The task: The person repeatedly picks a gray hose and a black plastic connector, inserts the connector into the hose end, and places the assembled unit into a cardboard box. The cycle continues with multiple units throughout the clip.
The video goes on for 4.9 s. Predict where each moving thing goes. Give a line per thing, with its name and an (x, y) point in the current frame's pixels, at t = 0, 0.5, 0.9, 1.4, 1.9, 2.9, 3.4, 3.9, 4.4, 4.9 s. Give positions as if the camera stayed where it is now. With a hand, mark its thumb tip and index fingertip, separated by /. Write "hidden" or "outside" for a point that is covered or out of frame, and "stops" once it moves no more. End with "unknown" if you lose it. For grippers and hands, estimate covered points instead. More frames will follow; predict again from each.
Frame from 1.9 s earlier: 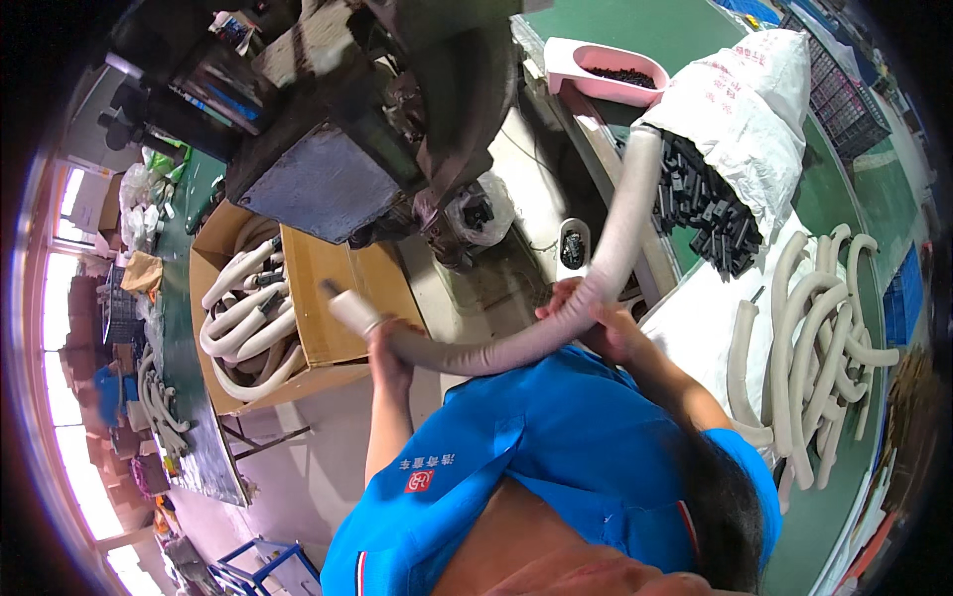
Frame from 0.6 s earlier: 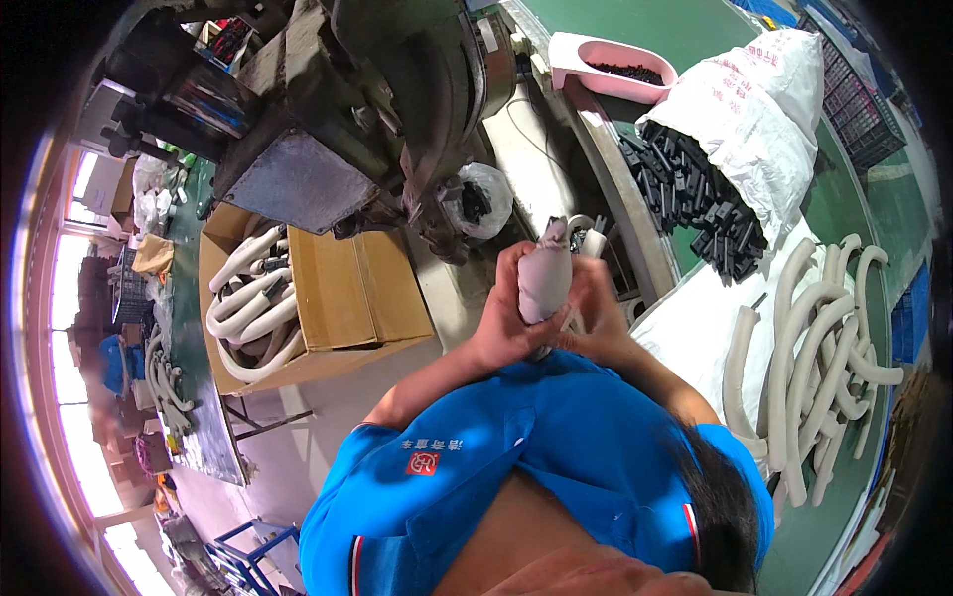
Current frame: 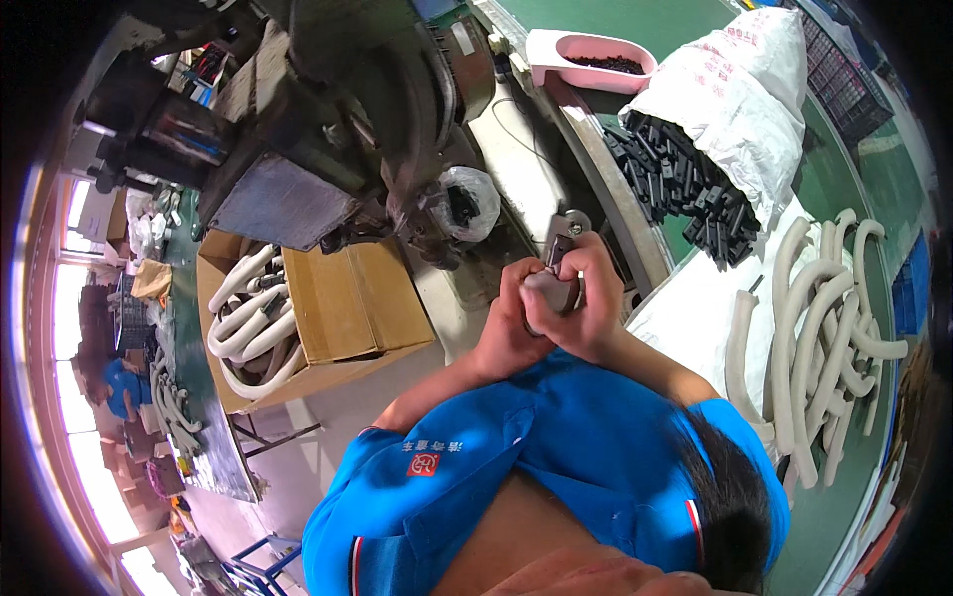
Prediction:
curved gray hose: (546, 295) (546, 304) (516, 312) (521, 320) (514, 327) (447, 302) (427, 283) (425, 275) (429, 271) (430, 294)
black plastic connector: hidden hidden hidden (573, 259) (558, 255) (448, 250) (433, 231) (459, 219) (459, 211) (447, 244)
left hand: (565, 321)/(534, 263) (544, 332)/(531, 278) (526, 335)/(504, 289) (530, 343)/(509, 295) (522, 351)/(505, 304) (459, 322)/(433, 284) (441, 294)/(416, 259) (435, 292)/(414, 253) (440, 290)/(418, 248) (435, 323)/(426, 269)
right hand: (527, 288)/(566, 268) (568, 251)/(555, 271) (658, 190)/(666, 182) (582, 235)/(567, 247) (563, 228)/(552, 241) (438, 205)/(444, 229) (421, 206)/(422, 188) (480, 215)/(479, 208) (488, 201)/(479, 189) (460, 191)/(461, 190)

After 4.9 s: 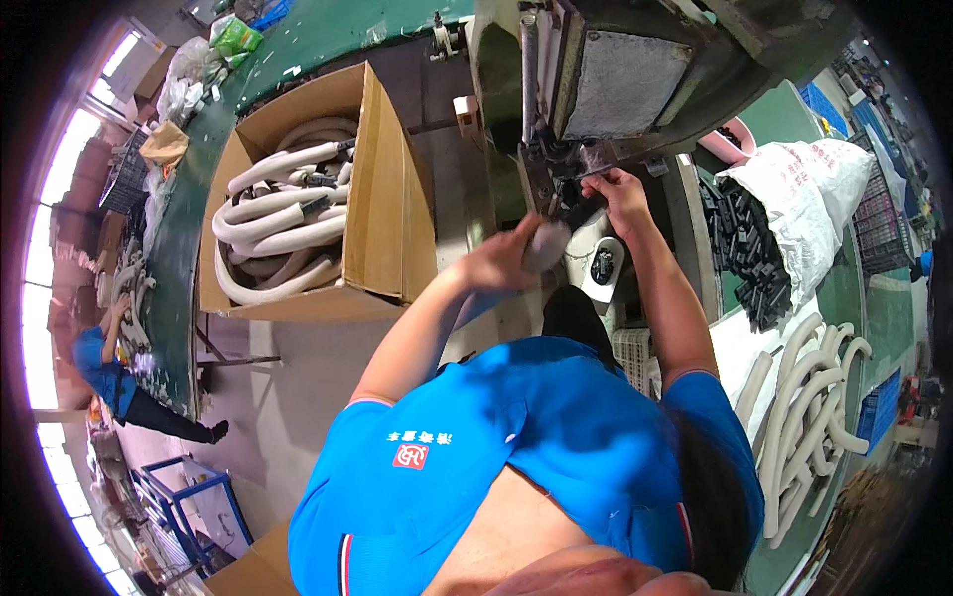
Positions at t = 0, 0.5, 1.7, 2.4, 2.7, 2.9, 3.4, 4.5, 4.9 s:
curved gray hose: (538, 253) (471, 337) (501, 353) (503, 354) (509, 345) (508, 341) (506, 332) (230, 257) (465, 176)
black plastic connector: (578, 213) (499, 294) (518, 302) (519, 303) (528, 294) (528, 288) (523, 268) (224, 202) hidden
left hand: (533, 283)/(540, 228) (481, 363)/(477, 316) (520, 371)/(495, 330) (528, 372)/(499, 331) (527, 368)/(506, 321) (525, 366)/(504, 315) (529, 358)/(497, 298) (256, 238)/(201, 228) (433, 264)/(435, 243)
right hand: (589, 174)/(587, 174) (572, 190)/(571, 184) (555, 205)/(554, 200) (558, 175)/(559, 166) (560, 184)/(563, 180) (564, 188)/(564, 181) (552, 182)/(556, 177) (630, 241)/(620, 246) (699, 304)/(714, 296)

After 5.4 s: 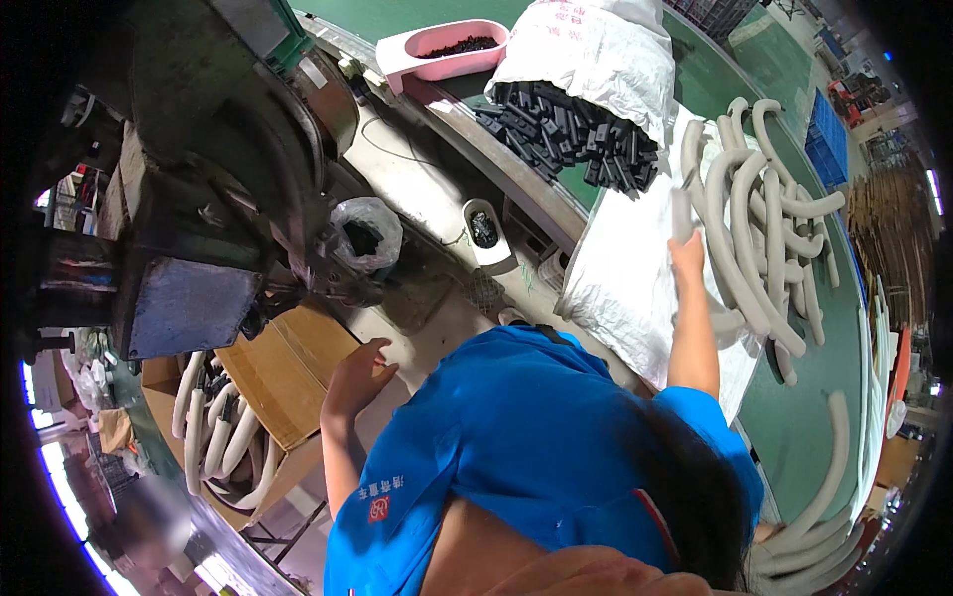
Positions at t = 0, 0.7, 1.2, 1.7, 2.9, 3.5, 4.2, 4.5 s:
curved gray hose: (685, 246) (698, 177) (400, 287) (423, 341) (344, 354) (334, 348) (331, 343) (331, 341)
black plastic connector: hidden hidden (598, 139) (560, 175) (343, 278) (342, 272) (370, 232) (363, 228)
left hand: (394, 368)/(387, 344) (498, 304)/(470, 232) (431, 360)/(405, 325) (445, 356)/(421, 321) (380, 352)/(354, 342) (368, 336)/(361, 335) (368, 328)/(354, 315) (368, 322)/(357, 308)
right hand: (670, 240)/(687, 230) (761, 149)/(696, 86) (586, 158)/(595, 149) (558, 181)/(555, 186) (326, 238)/(342, 245) (328, 235)/(336, 239) (371, 227)/(371, 216) (360, 216)/(350, 205)

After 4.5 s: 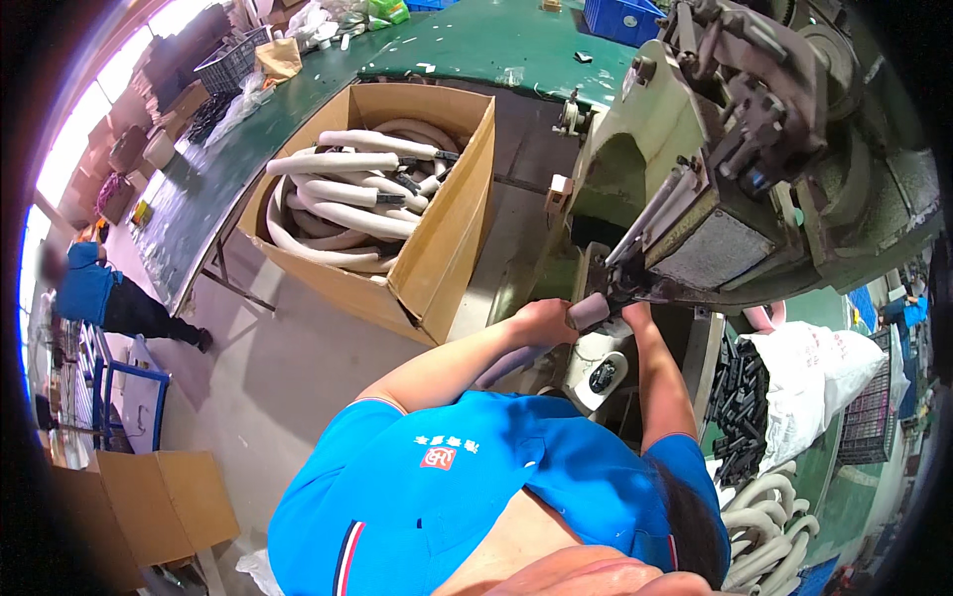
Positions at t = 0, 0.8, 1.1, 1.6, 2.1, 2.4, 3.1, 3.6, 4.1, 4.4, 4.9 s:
curved gray hose: (573, 319) (498, 361) (511, 375) (506, 382) (517, 379) (527, 388) (565, 375) (604, 418) (661, 409) (649, 404) (676, 398)
black plastic connector: (622, 295) (551, 343) (561, 355) (557, 354) (569, 350) (584, 369) (598, 379) (521, 327) hidden hidden hidden
left hand: (572, 337)/(568, 319) (501, 389)/(499, 365) (516, 399)/(506, 375) (518, 407)/(509, 381) (527, 407)/(519, 379) (530, 413)/(526, 382) (543, 377)/(549, 346) (499, 332)/(489, 318) (684, 444)/(725, 393) (676, 437)/(687, 395) (676, 426)/(696, 373)
right hand: (615, 281)/(618, 268) (631, 296)/(626, 290) (627, 297)/(618, 290) (617, 288)/(616, 271) (606, 284)/(606, 269) (617, 338)/(610, 340) (642, 376)/(622, 388) (632, 429)/(625, 410) (556, 446)/(558, 415) (553, 443)/(558, 409) (688, 424)/(699, 386)

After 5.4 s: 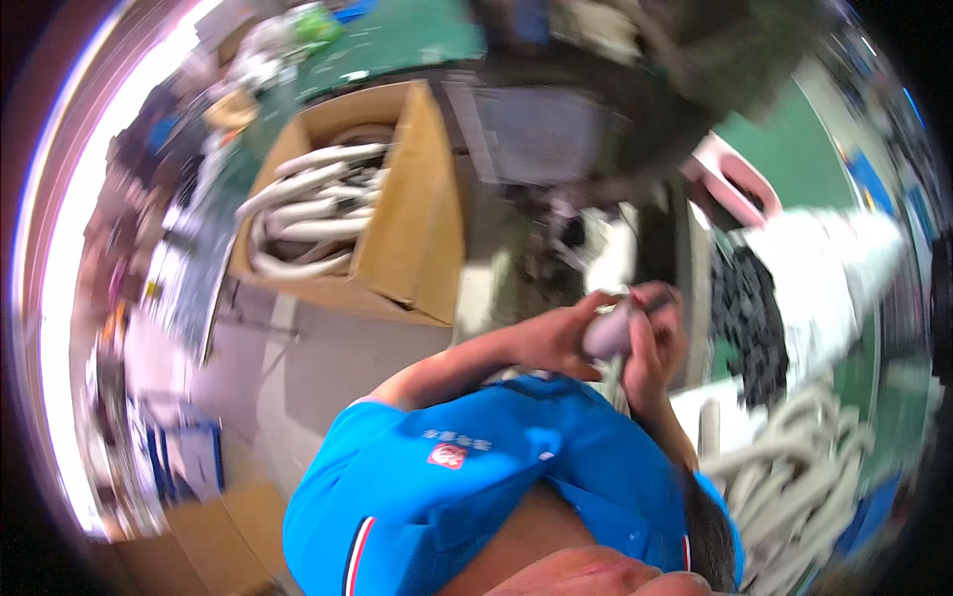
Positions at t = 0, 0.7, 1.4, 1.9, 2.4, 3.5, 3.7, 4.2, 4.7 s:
curved gray hose: (608, 334) (558, 351) (569, 351) (571, 349) (556, 385) (515, 328) (515, 334) (497, 349) (524, 281)
black plastic connector: hidden (746, 329) (763, 347) (699, 336) (640, 336) (627, 290) (600, 293) (566, 320) (568, 243)
left hand: (594, 372)/(611, 310) (555, 379)/(553, 348) (563, 379)/(563, 346) (562, 374)/(562, 347) (538, 388)/(546, 364) (507, 352)/(506, 326) (503, 354)/(502, 330) (489, 366)/(487, 342) (512, 313)/(500, 292)
right hand: (635, 324)/(636, 329) (738, 325)/(742, 334) (762, 346)/(758, 324) (717, 320)/(711, 329) (647, 309)/(645, 319) (651, 268)/(641, 286) (627, 268)/(621, 286) (573, 290)/(582, 303) (576, 222)/(580, 218)

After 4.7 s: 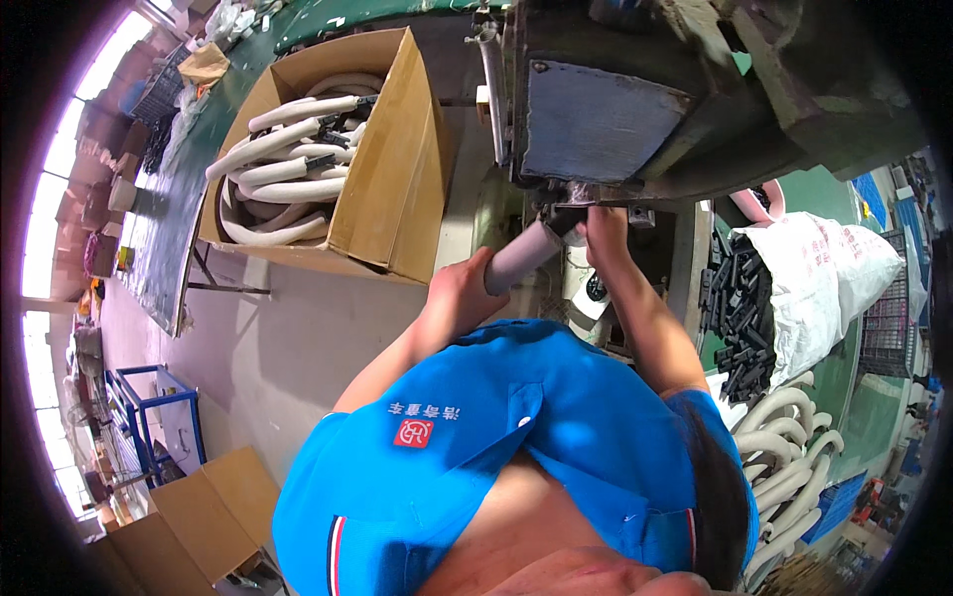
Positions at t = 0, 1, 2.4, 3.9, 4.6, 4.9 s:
curved gray hose: (517, 259) (505, 242) (354, 297) hidden hidden hidden
black plastic connector: (567, 219) (554, 213) (397, 162) hidden hidden hidden
curved gray hose: (748, 442) (748, 442) (748, 442) (741, 444) (753, 409) (705, 318)
left hand: (503, 294)/(490, 270) (485, 270)/(482, 248) (369, 259)/(367, 238) (457, 269)/(468, 252) (659, 408)/(701, 371) (717, 385)/(734, 316)
right hand: (577, 195)/(580, 190) (571, 201)/(584, 191) (574, 197)/(573, 202) (701, 442)/(722, 456) (671, 419)/(702, 411) (605, 388)/(616, 363)

